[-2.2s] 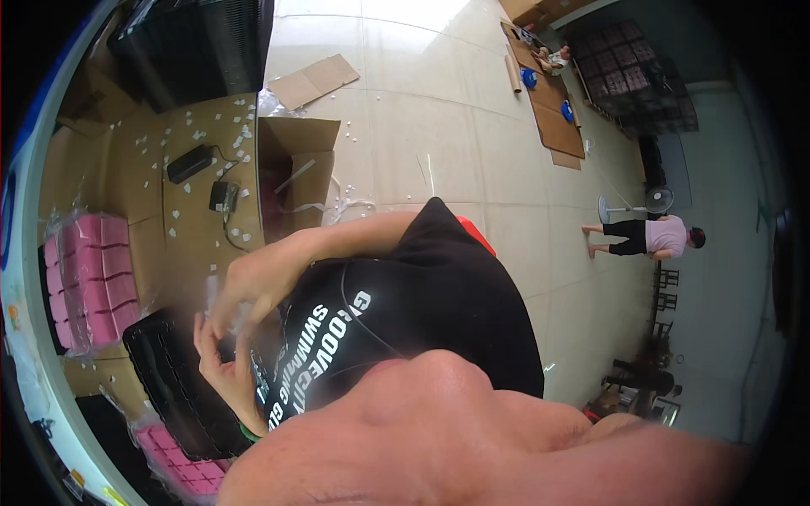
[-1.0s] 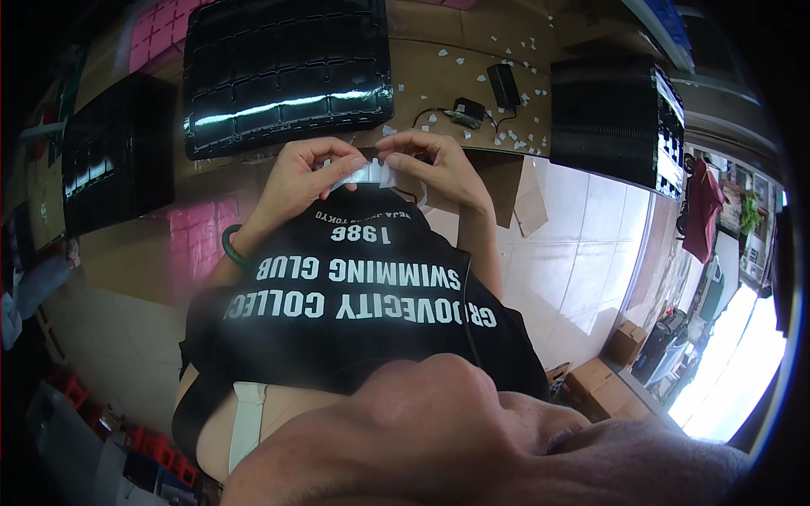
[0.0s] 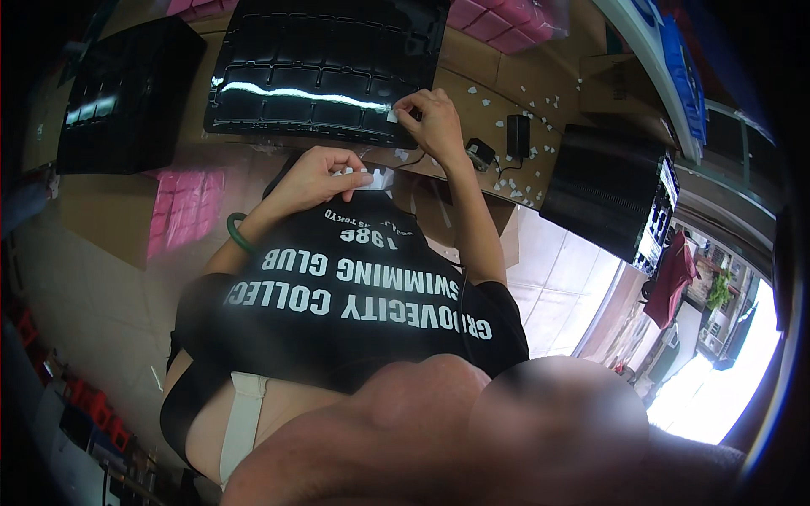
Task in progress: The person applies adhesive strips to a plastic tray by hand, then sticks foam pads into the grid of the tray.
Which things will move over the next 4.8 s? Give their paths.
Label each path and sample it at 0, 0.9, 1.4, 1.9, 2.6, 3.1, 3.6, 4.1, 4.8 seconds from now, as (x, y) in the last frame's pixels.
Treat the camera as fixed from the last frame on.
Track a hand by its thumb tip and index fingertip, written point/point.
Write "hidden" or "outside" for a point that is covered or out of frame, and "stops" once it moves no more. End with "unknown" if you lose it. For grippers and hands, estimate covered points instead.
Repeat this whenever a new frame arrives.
white adhesive strip: (375, 178) (371, 184) (371, 195) (357, 186) (335, 189) (301, 176) (277, 161) (268, 163) (274, 137)
small white adhesive tab: hidden hidden hidden hidden hidden (252, 101) (255, 106) (323, 125) hidden
left hand: (369, 180)/(362, 184) (366, 184)/(361, 187) (367, 194)/(362, 196) (350, 188)/(347, 189) (330, 185)/(332, 187) (294, 176)/(295, 182) (273, 162)/(275, 168) (263, 166)/(271, 166) (262, 146)/(268, 147)
right hand: (398, 113)/(401, 108) (404, 119)/(406, 114) (395, 113)/(399, 108) (407, 126)/(410, 120) (351, 189)/(348, 183) (260, 97)/(263, 94) (259, 101)/(264, 97) (331, 128)/(337, 121) (285, 66)/(286, 64)

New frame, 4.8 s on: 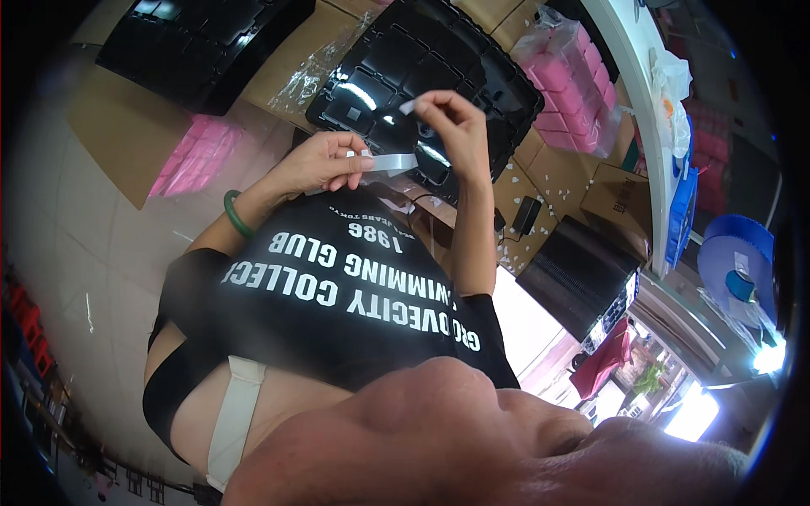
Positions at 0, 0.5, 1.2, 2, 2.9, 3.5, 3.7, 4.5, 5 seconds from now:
white adhesive strip: (382, 162) (379, 149) (415, 123) (412, 46) (417, 37) (416, 37) (416, 30) (443, 182) (424, 211)
small white adhesive tab: (408, 108) (441, 30) hidden hidden hidden hidden hidden hidden hidden
left hand: (372, 165)/(369, 165) (372, 155)/(369, 157) (398, 121)/(407, 125) (412, 57)/(410, 45) (418, 67)/(416, 43) (420, 65)/(411, 47) (420, 59)/(410, 42) (428, 173)/(462, 171) (417, 209)/(414, 208)
right hand: (420, 106)/(418, 102) (449, 29)/(453, 28) (432, 132)/(440, 111) (430, 34)/(434, 31) (428, 31)/(430, 26) (437, 35)/(435, 32) (437, 29)/(436, 26) (457, 198)/(453, 185) (498, 172)/(500, 168)

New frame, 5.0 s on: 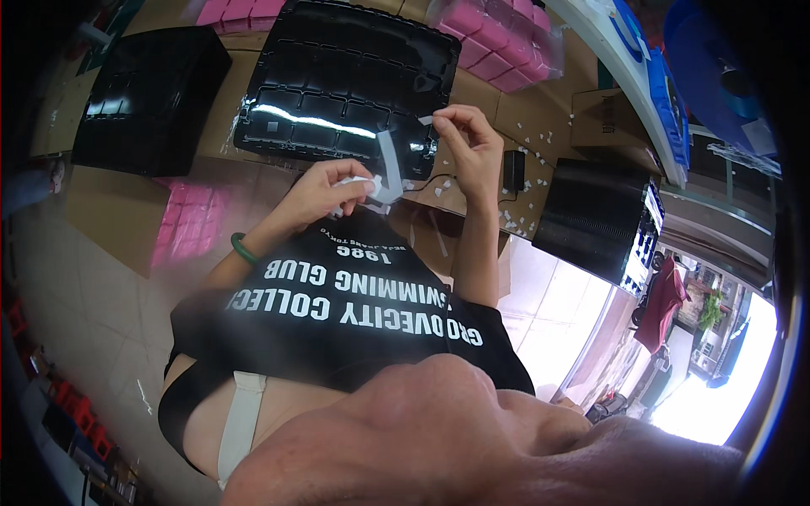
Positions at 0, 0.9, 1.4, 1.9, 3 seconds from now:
white adhesive strip: (381, 187) (397, 223) (396, 231) (402, 246) (412, 254)
small white adhesive tab: (425, 120) (426, 68) (427, 69) (446, 75) (467, 238)
left hand: (372, 187)/(372, 189) (401, 229)/(400, 229) (400, 234)/(397, 235) (406, 258)/(403, 255) (420, 263)/(418, 259)
right hand: (437, 122)/(439, 118) (430, 63)/(433, 61) (434, 70)/(436, 67) (453, 77)/(457, 73) (470, 241)/(470, 238)

